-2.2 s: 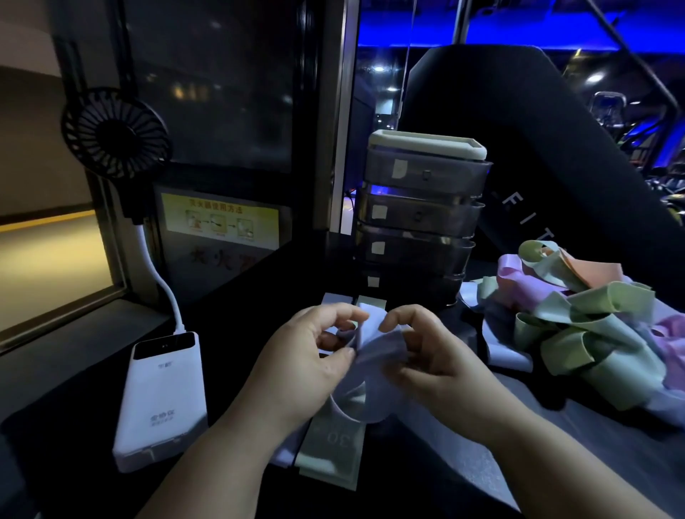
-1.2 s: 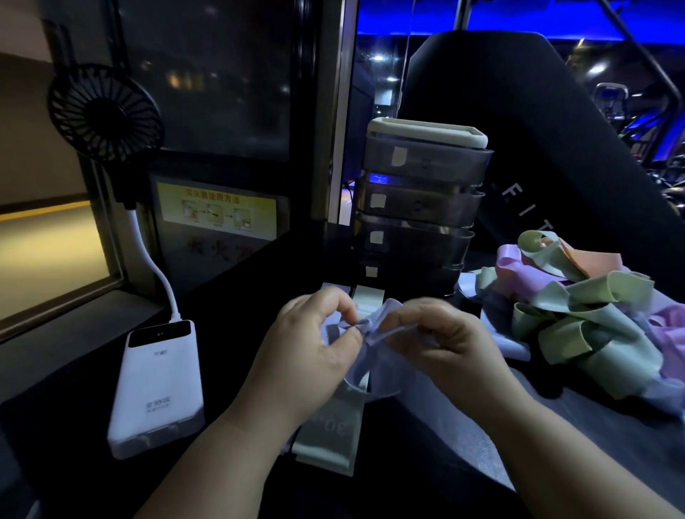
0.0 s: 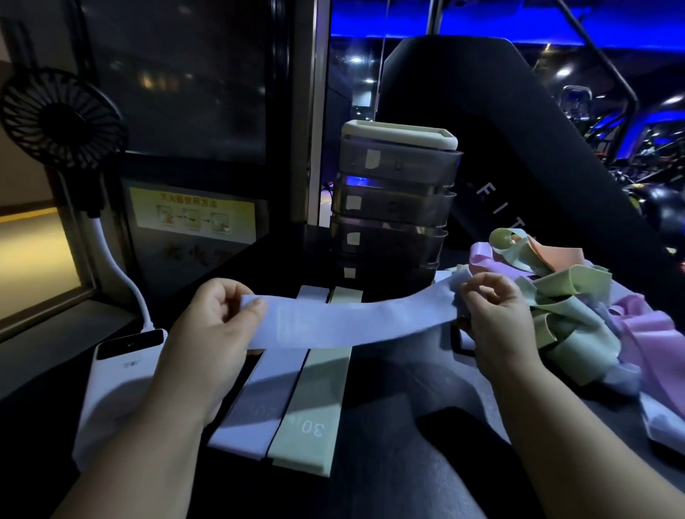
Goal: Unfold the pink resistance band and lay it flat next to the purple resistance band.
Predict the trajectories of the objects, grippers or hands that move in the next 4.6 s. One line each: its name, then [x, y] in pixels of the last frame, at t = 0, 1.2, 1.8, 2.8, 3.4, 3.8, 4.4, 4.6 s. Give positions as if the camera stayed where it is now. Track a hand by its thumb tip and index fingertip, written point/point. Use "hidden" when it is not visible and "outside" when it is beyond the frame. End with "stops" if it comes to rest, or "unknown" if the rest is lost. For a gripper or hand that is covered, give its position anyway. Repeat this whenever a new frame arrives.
lavender resistance band: [353, 322] [326, 350] [288, 356] [286, 363] [284, 362] [283, 353] stops
left hand: [270, 295]/[262, 296] [267, 408]/[255, 385] [235, 389]/[219, 387] [242, 391]/[237, 382] [237, 392]/[237, 383] [245, 368]/[243, 359] [419, 376]/[406, 367] [503, 378]/[486, 362]
right hand: [461, 288]/[463, 286] [386, 282]/[379, 267] [324, 293]/[320, 278] [309, 300]/[317, 285] [313, 300]/[316, 284] [314, 290]/[323, 269] [472, 330]/[471, 315] [561, 334]/[557, 323]

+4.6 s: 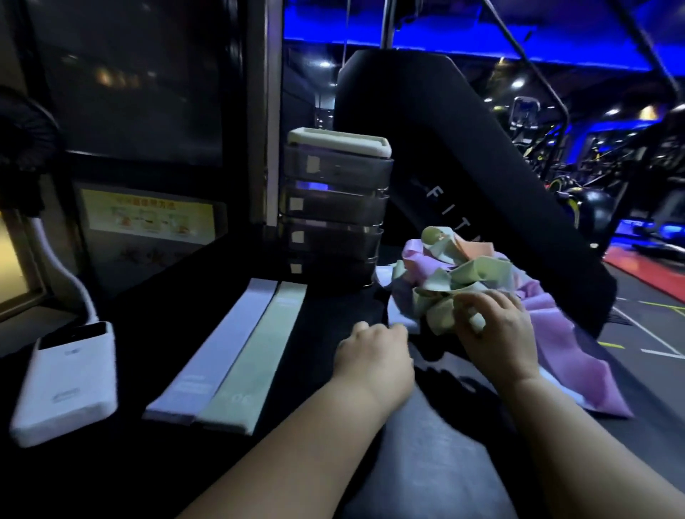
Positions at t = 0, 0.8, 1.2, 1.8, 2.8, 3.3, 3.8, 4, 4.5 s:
pink resistance band marked 10: [569, 355] [569, 355] [545, 323] [565, 332] [405, 342] [413, 353] [411, 358] [407, 354] [401, 345]
left hand: [409, 349]/[399, 338] [440, 282]/[434, 277] [465, 284]/[461, 262] [546, 282]/[540, 309] [387, 258]/[390, 262] [385, 301]/[389, 292] [405, 296]/[411, 299] [405, 291]/[405, 291] [395, 280]/[390, 274]
right hand: [461, 312]/[460, 304] [479, 297]/[481, 295] [549, 319]/[565, 305] [549, 292]/[552, 291] [401, 267]/[408, 277] [402, 271]/[414, 291] [408, 277]/[420, 300] [409, 277]/[416, 296] [411, 272]/[406, 281]

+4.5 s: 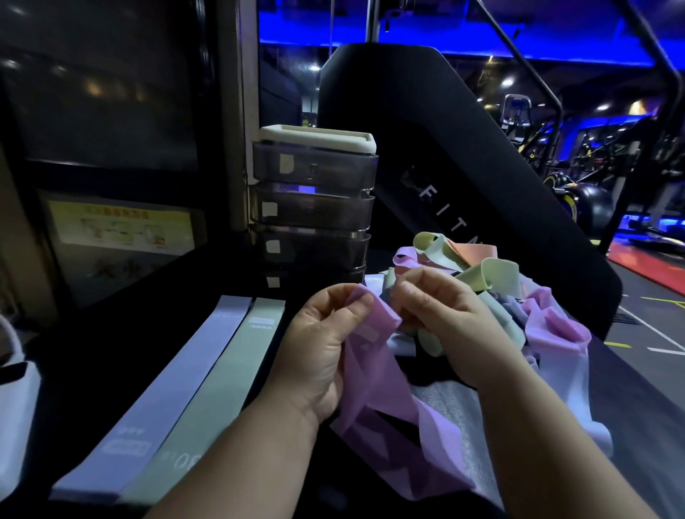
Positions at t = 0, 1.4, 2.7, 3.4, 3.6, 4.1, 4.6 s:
pink resistance band marked 10: [383, 387] [403, 374] [381, 338] [402, 294] [405, 295] [413, 300] [417, 295]
left hand: [376, 300]/[371, 292] [415, 358]/[411, 326] [370, 306]/[366, 311] [386, 338]/[384, 332] [375, 320]/[378, 310] [389, 334]/[362, 305] [366, 314]/[361, 322]
right hand: [395, 291]/[391, 300] [409, 279]/[402, 274] [373, 310]/[369, 312] [409, 290]/[410, 280] [423, 291]/[430, 286] [428, 288]/[424, 282] [435, 287]/[449, 288]

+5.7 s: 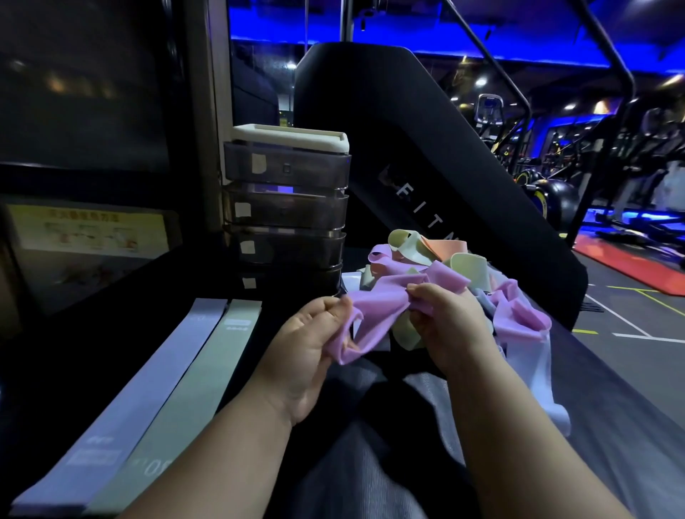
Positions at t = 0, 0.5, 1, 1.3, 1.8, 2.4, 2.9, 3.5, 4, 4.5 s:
pink resistance band marked 10: [385, 304] [388, 305] [386, 319] [364, 342] [317, 381] [254, 392] [280, 385] [253, 397] [257, 400] [251, 400]
left hand: [350, 301]/[356, 316] [349, 301]/[367, 312] [356, 332]/[335, 353] [337, 373]/[305, 386] [251, 423]/[221, 416] [199, 468]/[163, 473] unknown
right hand: [407, 290]/[414, 284] [418, 287]/[423, 281] [421, 285]/[422, 282] [394, 294]/[388, 283] [377, 303]/[379, 295] [289, 302]/[291, 301] [282, 311]/[289, 309] [283, 312]/[289, 315] [283, 311]/[297, 315] [275, 313]/[296, 305]

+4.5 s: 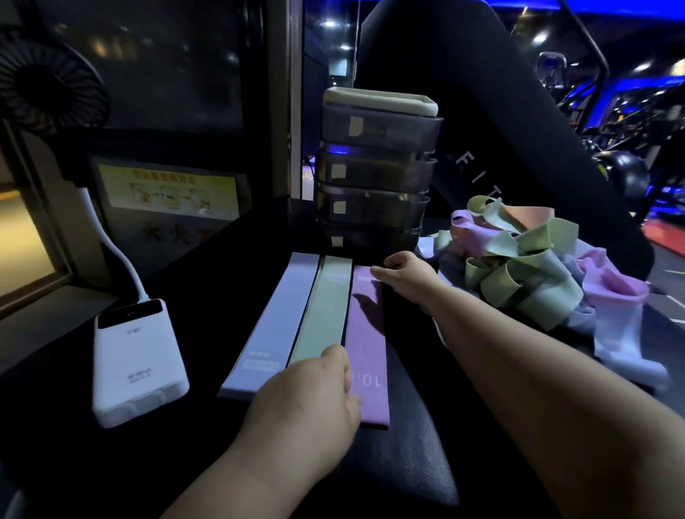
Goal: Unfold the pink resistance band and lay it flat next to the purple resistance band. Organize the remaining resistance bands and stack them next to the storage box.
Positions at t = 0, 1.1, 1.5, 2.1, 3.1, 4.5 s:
lavender resistance band: [623, 340] [623, 340] [606, 346] [605, 333] [543, 272] [558, 275]
crumpled pink resistance band: [610, 280] [613, 287] [613, 286] [609, 283] [633, 280] [638, 271]
left hand: [360, 380]/[340, 381] [562, 331]/[545, 324] [636, 354]/[590, 352] [610, 332]/[601, 340] [548, 263]/[549, 253] [585, 282]/[577, 261]
right hand: [371, 268]/[385, 263] [642, 308]/[643, 302] [622, 315]/[623, 327] [642, 289]/[648, 299] [588, 305]/[597, 308] [632, 274]/[626, 285]

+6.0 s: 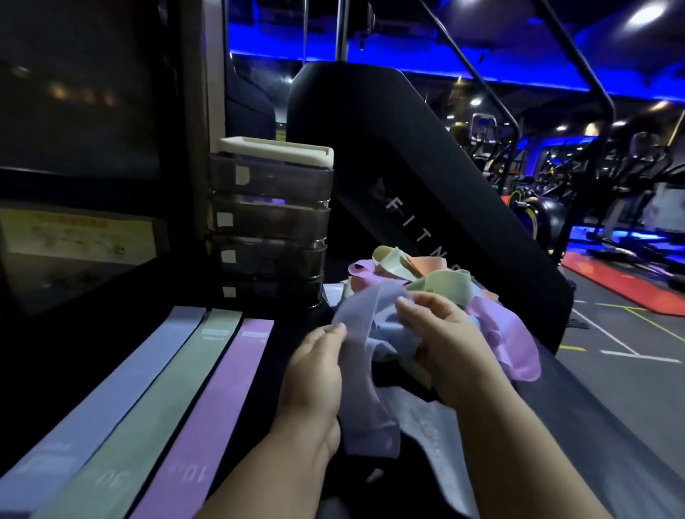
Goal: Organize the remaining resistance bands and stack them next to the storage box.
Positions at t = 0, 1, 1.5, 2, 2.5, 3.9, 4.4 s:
lavender resistance band: [366, 358] [407, 359] [431, 372] [423, 349] [428, 365] [276, 402] [174, 373]
left hand: [342, 325]/[357, 326] [366, 378]/[362, 370] [378, 376]/[373, 390] [361, 355]/[376, 355] [374, 399]/[367, 369] [184, 471]/[191, 468] [62, 425]/[72, 427]
right hand: [391, 299]/[388, 300] [472, 276]/[469, 276] [507, 279]/[513, 282] [504, 285]/[500, 284] [492, 307]/[497, 283] [350, 305]/[355, 294] [243, 289]/[246, 284]

